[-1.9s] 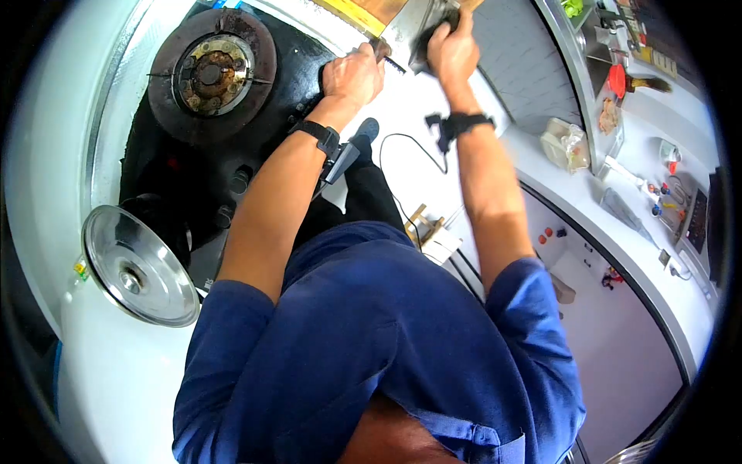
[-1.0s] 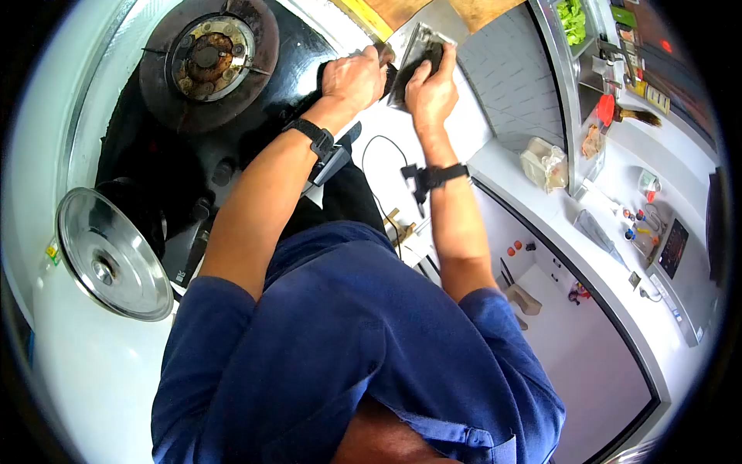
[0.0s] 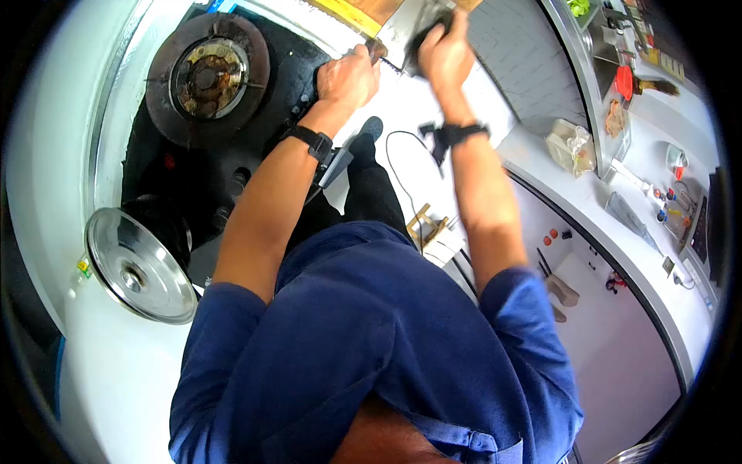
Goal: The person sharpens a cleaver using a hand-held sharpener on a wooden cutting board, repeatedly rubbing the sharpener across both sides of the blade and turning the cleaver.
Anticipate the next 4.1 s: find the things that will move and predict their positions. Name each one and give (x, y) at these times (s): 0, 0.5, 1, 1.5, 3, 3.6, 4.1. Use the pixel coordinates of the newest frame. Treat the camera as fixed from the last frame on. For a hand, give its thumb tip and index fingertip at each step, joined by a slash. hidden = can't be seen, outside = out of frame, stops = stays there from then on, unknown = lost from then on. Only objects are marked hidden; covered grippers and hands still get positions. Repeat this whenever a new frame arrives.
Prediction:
hand-held sharpener with black grip: (427, 35) (414, 57) (433, 31) (426, 36) (430, 34) (419, 40) (447, 24)
right hand: (437, 28)/(455, 11) (419, 45)/(435, 28) (442, 18)/(454, 3) (434, 26)/(452, 11) (440, 19)/(455, 5) (426, 34)/(440, 15) (458, 2)/outside

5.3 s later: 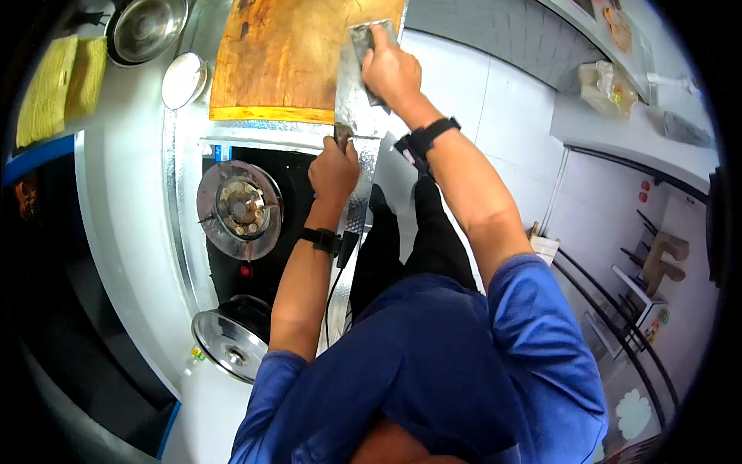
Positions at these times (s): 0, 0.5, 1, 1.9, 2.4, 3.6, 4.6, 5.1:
hand-held sharpener with black grip: (374, 60) (370, 105) (369, 95) (372, 54) (355, 84) (351, 99) (370, 61) (371, 72)
right hand: (372, 53)/(374, 33) (372, 110)/(370, 84) (374, 96)/(367, 73) (367, 47)/(361, 27) (351, 75)/(346, 47) (353, 96)/(344, 72) (371, 54)/(368, 36) (366, 69)/(362, 48)

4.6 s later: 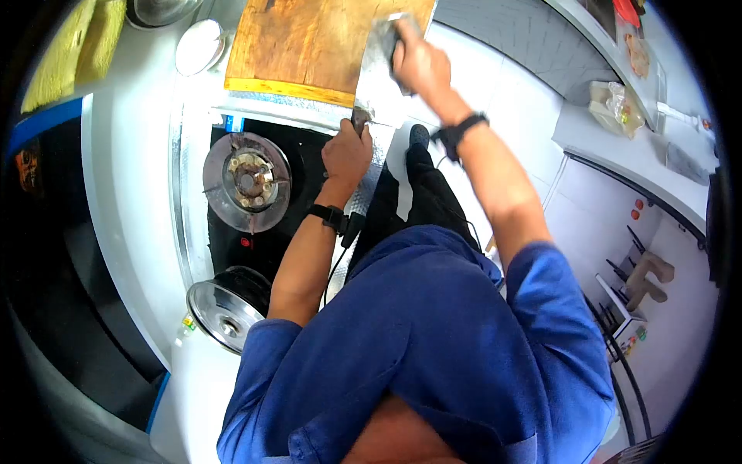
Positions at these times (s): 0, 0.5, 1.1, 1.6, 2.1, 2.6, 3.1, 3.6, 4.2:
hand-held sharpener with black grip: (398, 52) (398, 63) (392, 70) (401, 49) (396, 98) (401, 64) (397, 50) (394, 97) (404, 52)
right hand: (399, 45)/(399, 28) (393, 60)/(391, 39) (395, 68)/(391, 45) (403, 42)/(403, 23) (399, 93)/(398, 66) (401, 56)/(402, 33) (401, 46)/(406, 27) (394, 88)/(399, 62) (403, 42)/(411, 23)

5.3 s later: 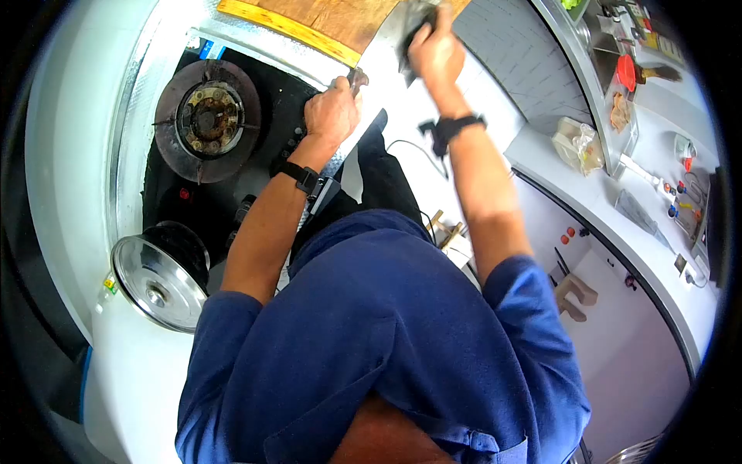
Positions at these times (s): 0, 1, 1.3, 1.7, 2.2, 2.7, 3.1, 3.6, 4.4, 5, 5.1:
steel cleaver with wooden handle: (387, 49) (385, 47) (387, 46) (387, 46) (386, 45) (382, 51) (382, 58) (379, 59) stops
hand-held sharpener with black grip: (416, 41) (382, 85) (377, 73) (379, 86) (380, 84) (380, 55) (407, 70) (388, 67) (383, 77) (375, 70) (390, 79)
right hand: (425, 26)/(437, 10) (383, 81)/(388, 50) (381, 68)/(389, 39) (380, 84)/(395, 51) (381, 81)/(395, 50) (384, 50)/(396, 23) (410, 72)/(416, 37) (397, 70)/(387, 38) (388, 74)/(367, 55) (381, 69)/(358, 51) (396, 78)/(373, 59)

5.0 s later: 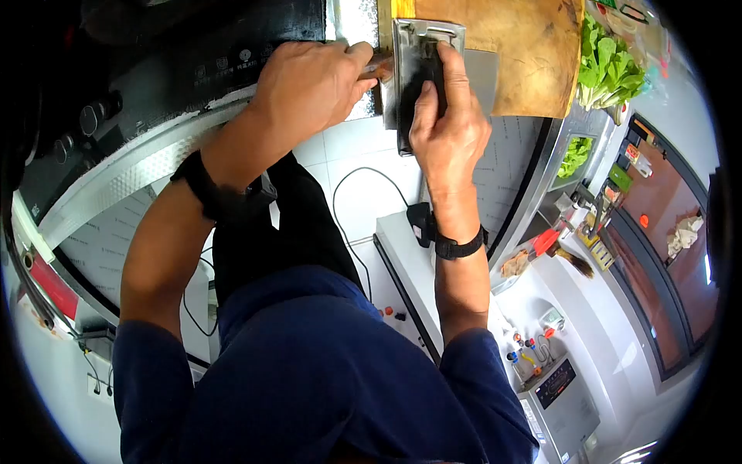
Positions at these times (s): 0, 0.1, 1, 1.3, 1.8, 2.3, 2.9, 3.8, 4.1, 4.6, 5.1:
steel cleaver with wooden handle: (427, 84) (429, 84) (427, 84) (427, 84) (430, 84) (430, 85) (431, 82) (431, 79) (433, 80) (439, 79) (476, 112)
hand-held sharpener with black grip: (425, 85) (427, 110) (426, 81) (425, 95) (429, 108) (427, 107) (432, 126) (429, 93) (427, 149) (420, 163) (437, 248)
left hand: (366, 82)/(349, 63) (368, 83)/(351, 63) (368, 81)/(354, 60) (367, 85)/(353, 63) (366, 83)/(351, 64) (370, 83)/(352, 64) (365, 76)/(347, 60) (359, 71)/(348, 55) (360, 74)/(348, 53) (364, 92)/(350, 62) (418, 120)/(404, 125)
right hand: (429, 90)/(442, 50) (429, 114)/(444, 74) (432, 83)/(444, 43) (431, 94)/(448, 57) (432, 109)/(447, 71) (430, 106)/(445, 70) (429, 122)/(449, 81) (430, 82)/(443, 46) (427, 141)/(450, 106) (425, 159)/(463, 138) (449, 248)/(490, 239)

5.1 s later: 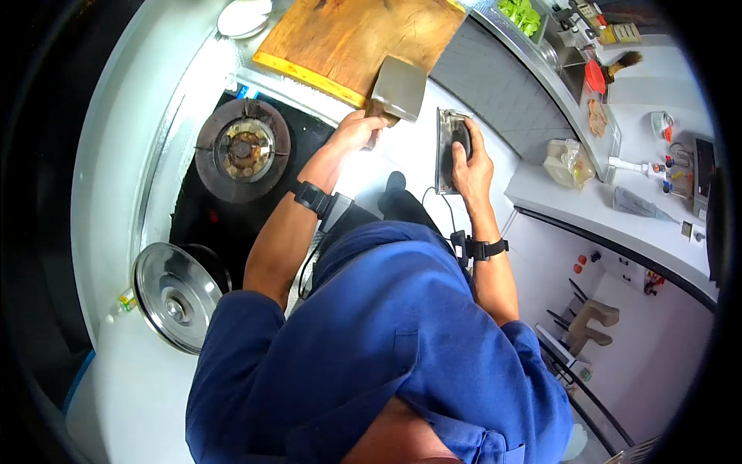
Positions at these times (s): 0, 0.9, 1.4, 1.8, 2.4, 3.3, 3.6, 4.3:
steel cleaver with wooden handle: (395, 94) (415, 63) (485, 11) outside (578, 3) (398, 101) (390, 96) (386, 91)
hand-held sharpener with black grip: (454, 150) (494, 112) (539, 98) (569, 101) (579, 98) (457, 119) (440, 127) (397, 115)
left hand: (385, 121)/(385, 127) (412, 107)/(411, 113) (476, 85)/(458, 68) (550, 84)/(511, 47) (592, 100)/(527, 29) (376, 132)/(377, 134) (370, 124)/(373, 127) (363, 118)/(350, 119)
right hand: (458, 144)/(470, 119) (497, 107)/(504, 85) (547, 100)/(559, 79) (575, 111)/(594, 87) (582, 108)/(602, 83) (457, 119)/(456, 92) (441, 125)/(437, 99) (394, 110)/(388, 87)

